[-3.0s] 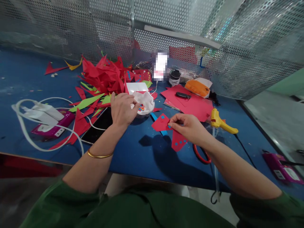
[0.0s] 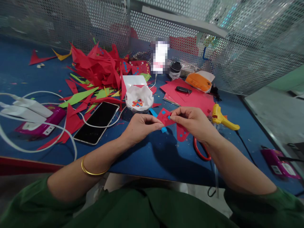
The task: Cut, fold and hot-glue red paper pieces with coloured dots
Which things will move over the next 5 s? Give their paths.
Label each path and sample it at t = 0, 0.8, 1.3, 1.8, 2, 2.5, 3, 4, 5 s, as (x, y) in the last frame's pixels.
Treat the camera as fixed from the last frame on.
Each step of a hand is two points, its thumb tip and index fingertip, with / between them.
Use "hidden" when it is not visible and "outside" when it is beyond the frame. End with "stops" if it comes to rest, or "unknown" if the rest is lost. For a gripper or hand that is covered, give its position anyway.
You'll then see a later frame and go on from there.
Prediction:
red paper cutout with blue dots: (172, 120) (162, 121) (162, 122) (164, 122) (168, 123) (168, 126) (169, 126) (173, 116) (168, 109)
yellow hot glue gun: (222, 119) (222, 119) (222, 119) (222, 119) (222, 119) (222, 119) (222, 119) (221, 117) (237, 96)
left hand: (165, 125)/(162, 127) (163, 120)/(162, 122) (163, 122)/(161, 123) (163, 121)/(160, 123) (163, 122)/(160, 123) (162, 125)/(159, 124) (162, 124)/(160, 125) (160, 119)/(157, 120) (158, 117)/(157, 116)
right hand: (170, 116)/(172, 119) (164, 119)/(165, 123) (164, 120)/(166, 123) (166, 119)/(167, 118) (170, 118)/(169, 110) (168, 120)/(166, 114) (168, 120)/(166, 114) (228, 120)/(227, 110) (224, 102)/(218, 104)

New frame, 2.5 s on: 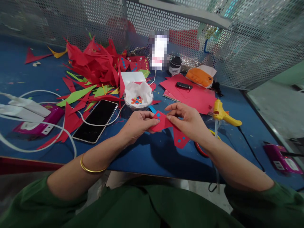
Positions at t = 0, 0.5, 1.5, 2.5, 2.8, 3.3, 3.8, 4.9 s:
red paper cutout with blue dots: (168, 123) (168, 123) (173, 113) (168, 106) (165, 104) stops
yellow hot glue gun: (224, 115) (224, 115) (223, 113) (241, 90) (208, 100) (191, 118) (184, 127) (184, 128)
left hand: (162, 122)/(159, 122) (162, 121)/(160, 122) (160, 116)/(157, 117) (157, 114)/(156, 113) (157, 112)/(156, 111) (156, 113)/(155, 113) stops
right hand: (167, 117)/(165, 111) (168, 117)/(166, 111) (230, 116)/(229, 105) (226, 97)/(220, 99) (195, 106)/(185, 108) (181, 124)/(178, 126) (174, 131)/(177, 131) (174, 131)/(179, 132)

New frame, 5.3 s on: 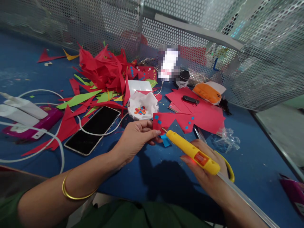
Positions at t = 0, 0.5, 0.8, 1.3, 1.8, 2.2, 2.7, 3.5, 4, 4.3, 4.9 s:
yellow hot glue gun: (194, 153) (195, 153) (195, 153) (196, 152) (197, 153) (197, 153) (198, 154) (201, 151) (215, 151) (257, 137) (238, 134)
right hand: (181, 154)/(188, 157) (182, 152)/(189, 158) (183, 152)/(191, 158) (183, 153)/(192, 158) (184, 153)/(193, 158) (183, 152)/(192, 159) (185, 153)/(194, 161) (187, 152)/(196, 159) (196, 152)/(197, 156) (228, 132)/(215, 137) (236, 138)/(231, 129)

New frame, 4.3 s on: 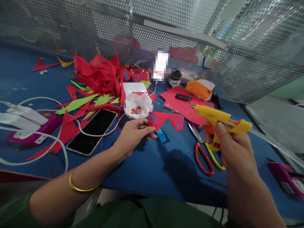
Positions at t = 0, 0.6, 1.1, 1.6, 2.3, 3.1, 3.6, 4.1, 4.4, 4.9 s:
red paper cutout with blue dots: (166, 118) (168, 120) (169, 127) (169, 130) (170, 133) (169, 132) (169, 132) (168, 131) (168, 131) (168, 127)
left hand: (158, 128)/(155, 127) (158, 128)/(156, 127) (158, 132)/(159, 133) (157, 136)/(159, 137) (159, 140)/(159, 140) (158, 138)/(159, 138) (158, 138)/(158, 139) (158, 137)/(156, 138) (157, 137)/(157, 137) (157, 132)/(157, 132)
right hand: (212, 123)/(204, 128) (226, 129)/(221, 122) (221, 117)/(217, 111) (140, 106)/(138, 109) (139, 108)/(138, 111) (140, 107)/(138, 109) (139, 105)/(143, 109) (138, 99)/(140, 103) (134, 97)/(137, 100) (150, 93)/(153, 97)

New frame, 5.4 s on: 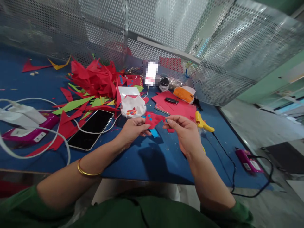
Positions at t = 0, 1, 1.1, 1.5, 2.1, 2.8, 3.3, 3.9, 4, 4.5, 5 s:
red paper cutout with blue dots: (160, 120) (165, 122) (165, 123) (163, 122) (163, 122) (163, 122) (163, 121) (164, 123) (164, 122) (165, 123) (162, 121)
small blue dot: (166, 120) (169, 135) (166, 134) (159, 127) (156, 127) stops
left hand: (153, 125)/(152, 126) (156, 128)/(154, 129) (156, 130)/(155, 130) (156, 129)/(155, 130) (156, 130)/(155, 130) (156, 129)/(155, 130) (155, 128)/(154, 131) (156, 130)/(154, 132) (156, 129)/(154, 131) (156, 129)/(155, 130) (155, 126)/(153, 127)
right hand: (167, 120)/(167, 118) (171, 133)/(170, 135) (169, 133)/(167, 136) (162, 128)/(160, 129) (159, 128)/(157, 129) (158, 129)/(157, 130) (163, 130)/(167, 129) (161, 129)/(166, 130) (162, 130)/(166, 130) (157, 132)/(163, 132) (171, 132)/(174, 133)

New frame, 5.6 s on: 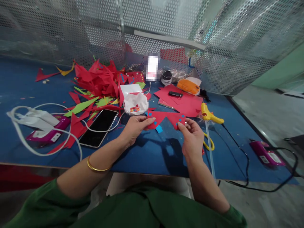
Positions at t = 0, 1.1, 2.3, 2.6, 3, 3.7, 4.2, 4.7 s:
red paper cutout with blue dots: (166, 117) (166, 124) (182, 105) (183, 103) (174, 106) (114, 58) hidden hidden
yellow hot glue gun: (209, 115) (209, 115) (209, 115) (209, 115) (209, 115) (206, 116) (204, 114) (203, 114)
left hand: (157, 119)/(155, 123) (160, 123)/(152, 131) (156, 105)/(156, 115) (165, 108)/(164, 113) (169, 111)/(173, 109) (105, 54)/(107, 52) (102, 65)/(98, 60) (96, 63)/(100, 59)
right hand: (178, 122)/(183, 120) (179, 124)/(180, 117) (185, 102)/(182, 107) (188, 103)/(185, 107) (177, 108)/(174, 110) (224, 115)/(219, 114) (216, 116)/(213, 116) (214, 116)/(211, 117)

